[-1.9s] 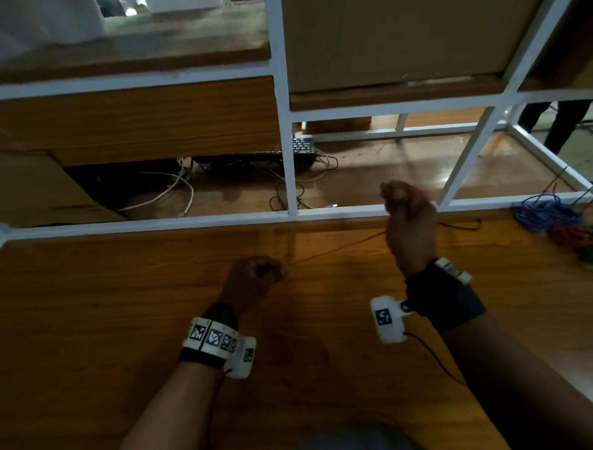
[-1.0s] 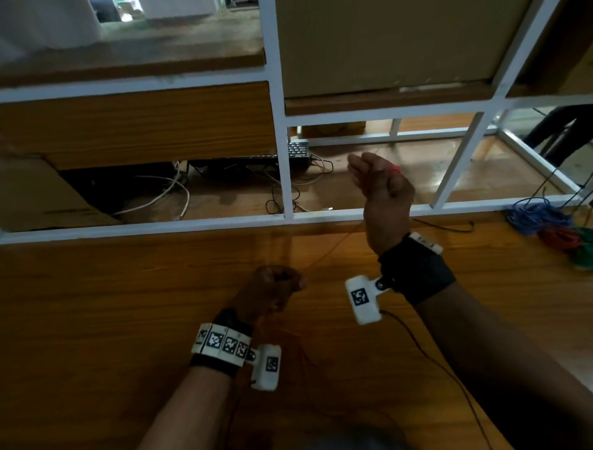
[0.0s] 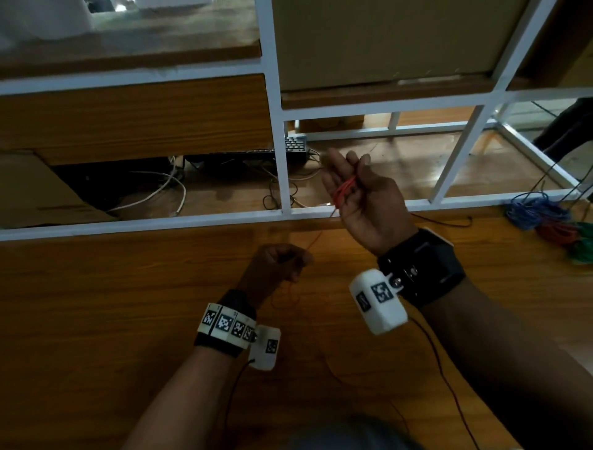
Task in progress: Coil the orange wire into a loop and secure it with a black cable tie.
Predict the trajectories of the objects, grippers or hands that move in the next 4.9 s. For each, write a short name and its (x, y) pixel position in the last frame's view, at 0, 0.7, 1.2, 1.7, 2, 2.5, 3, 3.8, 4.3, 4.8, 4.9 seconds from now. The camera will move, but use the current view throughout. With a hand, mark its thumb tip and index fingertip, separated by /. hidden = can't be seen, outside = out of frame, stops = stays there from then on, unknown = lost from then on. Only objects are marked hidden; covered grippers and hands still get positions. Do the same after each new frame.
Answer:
orange wire: (345, 191) (331, 277) (356, 233) (358, 236) (372, 221) (338, 317) (363, 176) (316, 292) (333, 259) (323, 185) (311, 210)
left hand: (308, 255)/(311, 257) (282, 265)/(282, 261) (291, 275)/(290, 278) (275, 280)/(279, 283) (274, 325)/(276, 316) (266, 230)/(266, 229) (283, 282)/(287, 274) (251, 207)/(255, 200) (257, 227)/(262, 223) (293, 252)/(295, 244) (276, 249)/(280, 240)
right hand: (358, 163)/(341, 161) (324, 278)/(331, 294) (339, 252)/(350, 261) (350, 250)/(354, 256) (362, 234)/(361, 246) (323, 312)/(345, 331) (378, 154)/(366, 150) (317, 307)/(308, 315) (318, 249)/(303, 249) (306, 187)/(307, 201) (303, 219)/(303, 225)

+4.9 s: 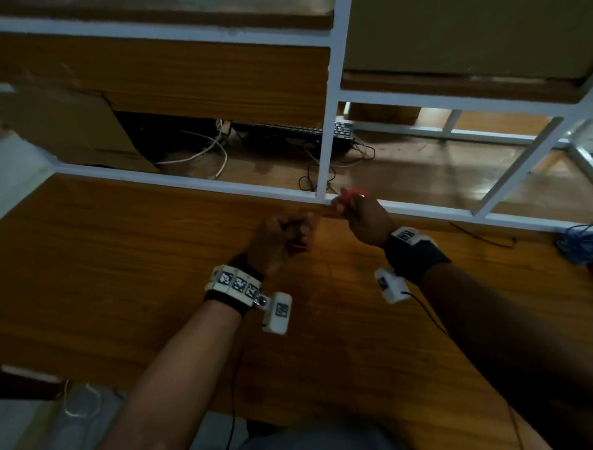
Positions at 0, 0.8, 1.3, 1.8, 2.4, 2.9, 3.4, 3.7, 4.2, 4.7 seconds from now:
orange wire: (349, 196) (338, 249) (371, 201) (331, 275) (368, 205) (331, 260) (405, 191) (393, 218) (323, 262) (431, 198)
left hand: (308, 226)/(313, 218) (297, 199)/(301, 191) (317, 248)/(316, 253) (276, 208)/(302, 242) (303, 246)/(303, 263) (308, 220)/(309, 220) (323, 252)/(331, 263) (297, 253)/(299, 261) (300, 216)/(306, 222) (323, 263)/(318, 268)
right hand: (339, 203)/(337, 210) (339, 250)/(337, 266) (356, 209)/(353, 215) (336, 279)/(338, 287) (352, 205)/(344, 210) (322, 267)/(324, 285) (431, 167)/(417, 162) (375, 230)/(376, 237) (316, 270)/(305, 278) (416, 199)/(410, 205)

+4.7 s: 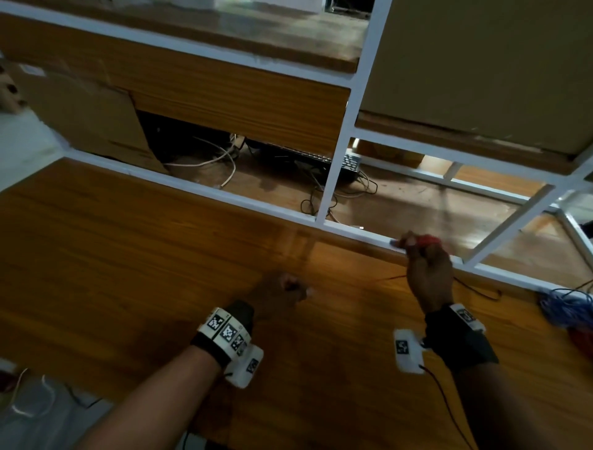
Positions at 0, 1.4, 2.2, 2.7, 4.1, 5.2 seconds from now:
orange wire: (425, 241) (314, 331) (368, 271) (331, 291) (349, 301) (380, 303)
left hand: (314, 289)/(308, 293) (297, 253)/(300, 253) (291, 263)/(291, 263) (314, 270)/(317, 273) (346, 287)/(359, 290) (380, 285)/(383, 285)
right hand: (411, 240)/(405, 244) (308, 318)/(309, 355) (356, 277)/(353, 287) (333, 284)/(321, 289) (357, 280)/(357, 299) (394, 292)/(389, 282)

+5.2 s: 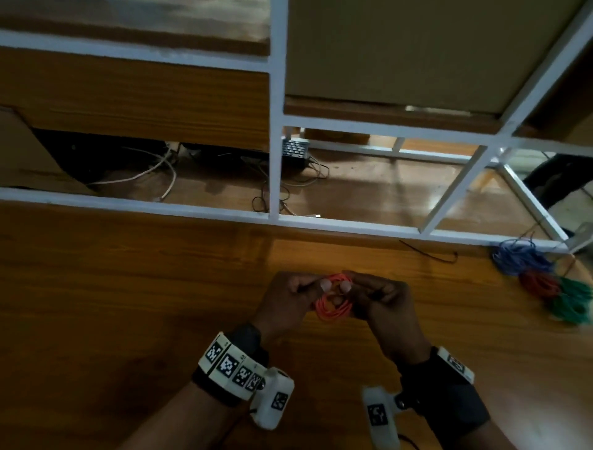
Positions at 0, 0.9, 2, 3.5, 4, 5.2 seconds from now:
orange wire: (334, 299) (381, 278) (360, 293) (384, 304) (392, 300) (379, 296)
black cable tie: (430, 255) (428, 255) (407, 304) (401, 309) (385, 280) (406, 270)
left hand: (330, 280)/(335, 278) (376, 266)/(374, 263) (351, 282)/(354, 279) (380, 297)/(374, 285) (386, 295)/(381, 283) (375, 292)/(345, 268)
right hand: (346, 284)/(339, 275) (432, 257)/(433, 255) (415, 300)/(407, 298) (398, 310)/(395, 322) (399, 302)/(389, 315) (409, 290)/(411, 267)

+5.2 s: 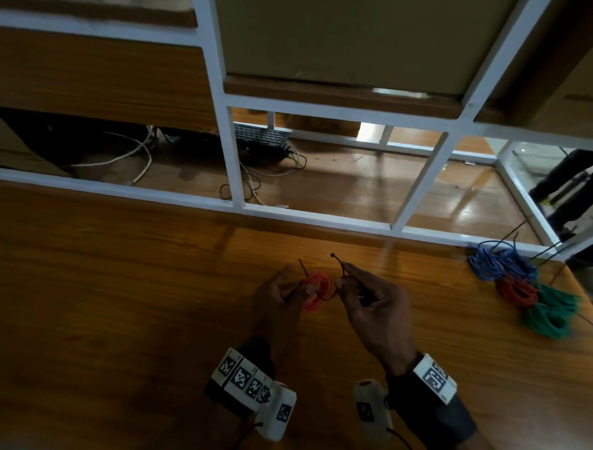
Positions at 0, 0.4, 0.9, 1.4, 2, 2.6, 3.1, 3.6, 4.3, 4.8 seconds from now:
orange wire: (318, 290) (321, 294) (318, 295) (321, 298) (319, 298) (318, 300) (319, 302) (320, 304) (326, 309) (331, 311)
black cable tie: (337, 264) (332, 267) (324, 269) (326, 278) (332, 314) (331, 314) (329, 317) (327, 320) (336, 326) (345, 322)
left hand: (312, 286)/(287, 259) (318, 290)/(316, 276) (319, 283)/(317, 271) (315, 289)/(320, 280) (319, 288)/(317, 274) (314, 294)/(312, 279) (315, 296)/(313, 284) (316, 298)/(314, 284) (319, 303)/(320, 287) (328, 306)/(329, 283)
right hand: (340, 285)/(345, 261) (339, 278)/(335, 256) (334, 280)/(332, 259) (332, 296)/(325, 261) (332, 289)/(329, 287) (333, 286)/(336, 277) (331, 290)/(333, 278) (330, 293)/(331, 285) (334, 290)/(334, 283) (341, 286)/(343, 289)

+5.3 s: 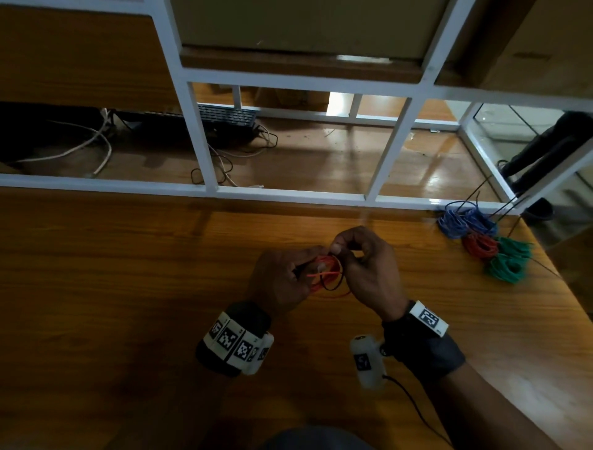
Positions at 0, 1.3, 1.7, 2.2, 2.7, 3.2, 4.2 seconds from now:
orange wire: (325, 274) (329, 295) (310, 279) (314, 286) (318, 306) (323, 299) (466, 250)
black cable tie: (338, 276) (337, 245) (328, 250) (342, 264) (341, 260) (344, 255) (475, 254)
left hand: (323, 263)/(326, 244) (328, 283)/(331, 270) (302, 259)/(304, 254) (308, 264)/(311, 260) (330, 274)/(331, 274) (326, 274)/(327, 270) (399, 283)/(384, 265)
right hand: (335, 245)/(337, 249) (358, 208)/(353, 210) (364, 219)/(361, 224) (383, 240)/(381, 232) (353, 222)/(351, 225) (369, 224)/(368, 219) (481, 250)/(472, 261)

